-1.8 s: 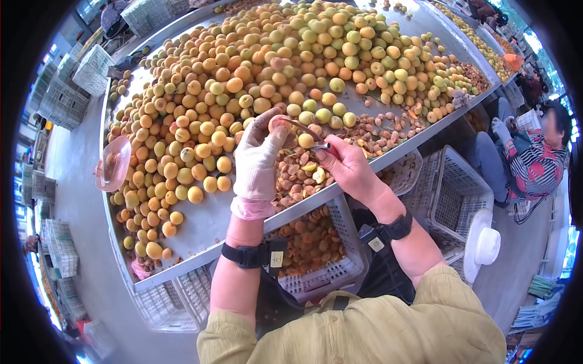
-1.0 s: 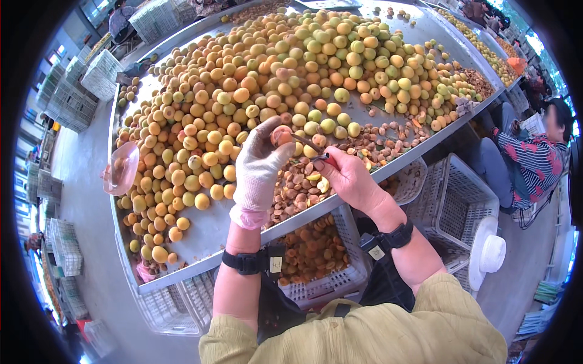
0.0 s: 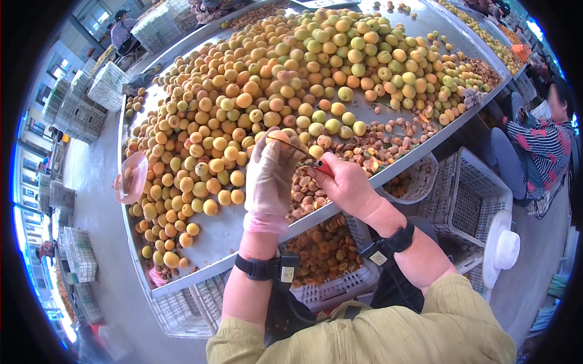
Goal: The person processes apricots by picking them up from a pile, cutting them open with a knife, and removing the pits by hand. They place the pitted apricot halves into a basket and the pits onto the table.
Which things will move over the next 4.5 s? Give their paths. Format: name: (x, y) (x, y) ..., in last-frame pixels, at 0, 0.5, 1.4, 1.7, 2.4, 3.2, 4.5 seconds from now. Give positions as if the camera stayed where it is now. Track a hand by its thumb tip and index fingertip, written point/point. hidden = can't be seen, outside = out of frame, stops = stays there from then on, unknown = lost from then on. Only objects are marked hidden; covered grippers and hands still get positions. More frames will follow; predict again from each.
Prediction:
red-handled curved knife: (314, 162) (330, 135) (329, 135) (338, 129) (340, 127) (326, 142) (479, 334)
reddish-orange apricot: (278, 141) (314, 150) (317, 150) (320, 149) (325, 146) (311, 171) (467, 337)
left hand: (272, 144)/(276, 131) (314, 157)/(302, 130) (308, 151)/(313, 143) (309, 154)/(312, 140) (271, 153)/(280, 139) (314, 170)/(301, 146) (251, 165)/(257, 155)
right hand: (312, 172)/(323, 168) (317, 156)/(316, 145) (321, 149)/(316, 147) (329, 139)/(324, 148) (332, 139)/(322, 149) (314, 142)/(295, 150) (479, 327)/(472, 330)

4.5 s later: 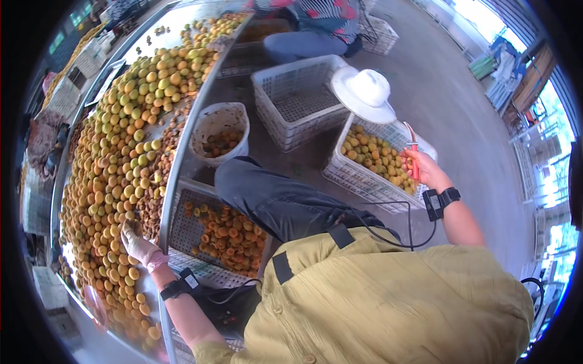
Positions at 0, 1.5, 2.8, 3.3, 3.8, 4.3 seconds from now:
red-handled curved knife: (414, 151) (260, 103) (149, 144) (113, 136) (105, 164) (108, 122)
reddish-orange apricot: (407, 164) (239, 124) hidden hidden hidden hidden
left hand: (124, 227)/(126, 220) (156, 217)/(157, 223) (110, 238)/(114, 228) (111, 236)/(114, 225) (109, 232)/(113, 220) (108, 232)/(111, 221)
right hand: (406, 148)/(403, 156) (253, 112)/(249, 112) (145, 153)/(147, 156) (111, 147)/(114, 146) (102, 174)/(106, 172) (105, 133)/(108, 130)

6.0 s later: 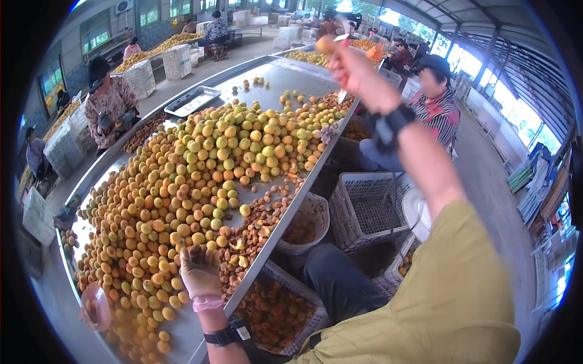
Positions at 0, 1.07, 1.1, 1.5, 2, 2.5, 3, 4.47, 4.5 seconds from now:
red-handled curved knife: (344, 45) (213, 239) (208, 240) (204, 218) (228, 228) (223, 226) (223, 239) (220, 245) (221, 244)
yellow apricot: (325, 45) (193, 260) (190, 261) (170, 263) (200, 252) (200, 244) (193, 245) (198, 245) (200, 245)
left hand: (182, 252)/(194, 249) (179, 255)/(189, 252) (178, 256)/(187, 254) (154, 261)/(166, 253) (185, 248)/(197, 242) (200, 242)/(193, 234) (196, 243)/(190, 236) (192, 245)/(198, 235) (195, 244)/(197, 235)
right hand: (325, 42)/(325, 50) (204, 233)/(207, 244) (199, 234)/(202, 245) (194, 220)/(190, 222) (217, 235)/(218, 236) (222, 228)/(223, 243) (222, 245)/(231, 248) (218, 254)/(228, 255) (220, 253)/(231, 254)

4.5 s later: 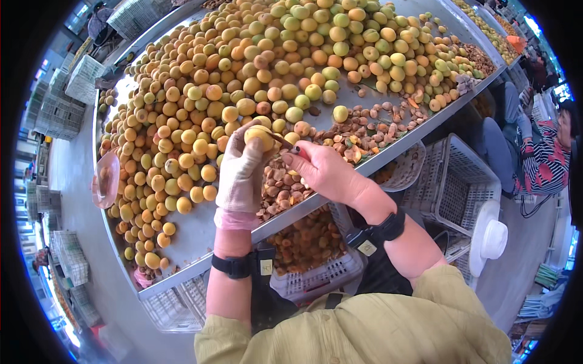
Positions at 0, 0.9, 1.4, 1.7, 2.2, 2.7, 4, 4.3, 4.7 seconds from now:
red-handled curved knife: (290, 147) (280, 153) (281, 157) (280, 156) (292, 137) (268, 146) (282, 135) (309, 123) (302, 123)
yellow apricot: (259, 139) (262, 148) (259, 142) (254, 143) (241, 143) (256, 151) (268, 155) (259, 156) (270, 152)
left hand: (252, 139)/(261, 123) (262, 148)/(264, 133) (251, 144)/(265, 135) (240, 142)/(258, 130) (219, 144)/(247, 133) (244, 149)/(256, 142) (257, 144)/(261, 149) (229, 140)/(257, 135) (267, 138)/(282, 130)
right hand: (284, 160)/(297, 164) (280, 166)/(293, 167) (273, 168)/(284, 166) (271, 167)/(283, 164) (274, 143)/(281, 143) (263, 156)/(269, 142) (269, 133)/(258, 147) (294, 132)/(285, 124) (279, 146)/(275, 124)

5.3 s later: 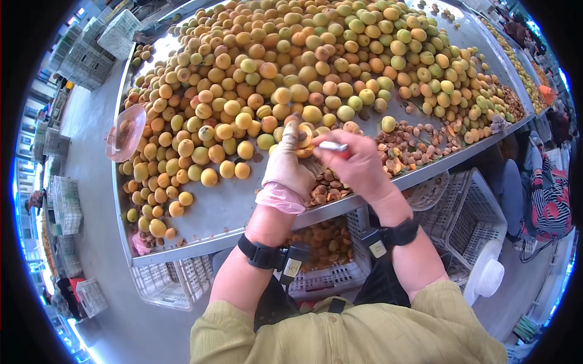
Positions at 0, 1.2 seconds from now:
red-handled curved knife: (333, 147) (420, 122)
yellow apricot: (304, 142) (287, 146)
left hand: (288, 121)/(302, 127) (280, 124)/(291, 132)
right hand: (317, 153)/(316, 137) (409, 107)/(403, 117)

